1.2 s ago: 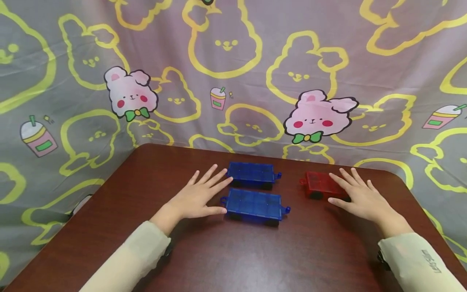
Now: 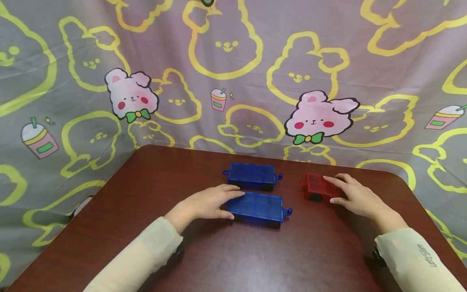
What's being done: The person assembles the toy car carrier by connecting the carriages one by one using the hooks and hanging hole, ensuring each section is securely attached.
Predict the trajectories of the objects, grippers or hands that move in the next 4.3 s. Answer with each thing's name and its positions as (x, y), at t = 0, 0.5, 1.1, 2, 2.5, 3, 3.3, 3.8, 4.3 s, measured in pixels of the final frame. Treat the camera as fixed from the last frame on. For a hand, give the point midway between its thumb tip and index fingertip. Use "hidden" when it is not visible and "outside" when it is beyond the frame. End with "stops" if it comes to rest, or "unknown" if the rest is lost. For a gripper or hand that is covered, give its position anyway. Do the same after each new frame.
red translucent toy carriage: (330, 187) (333, 193) (334, 201) (320, 212) (318, 212) (319, 211) (327, 207) stops
left hand: (239, 206) (238, 206) (237, 207) (237, 207) (238, 207) (238, 207) (239, 201) (237, 173) (241, 171)
right hand: (327, 191) (331, 199) (331, 206) (319, 216) (315, 217) (317, 217) (313, 212) (284, 204) (264, 209)

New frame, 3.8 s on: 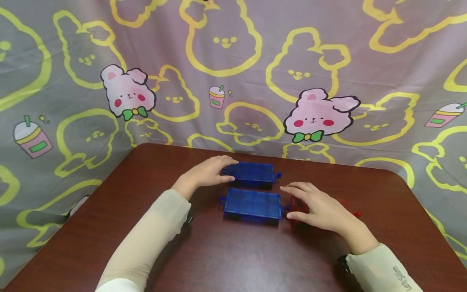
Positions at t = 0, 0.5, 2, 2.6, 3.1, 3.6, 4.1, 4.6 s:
blue translucent toy carriage: (251, 174) (251, 173) (242, 170) (209, 172) (201, 179) (198, 189) (198, 195) (199, 196)
blue translucent toy carriage: (252, 205) (252, 205) (263, 204) stops
left hand: (236, 171) (240, 170) (234, 171) (202, 175) (192, 183) (189, 192) (190, 197) (191, 198)
right hand: (284, 203) (263, 208) (270, 209) stops

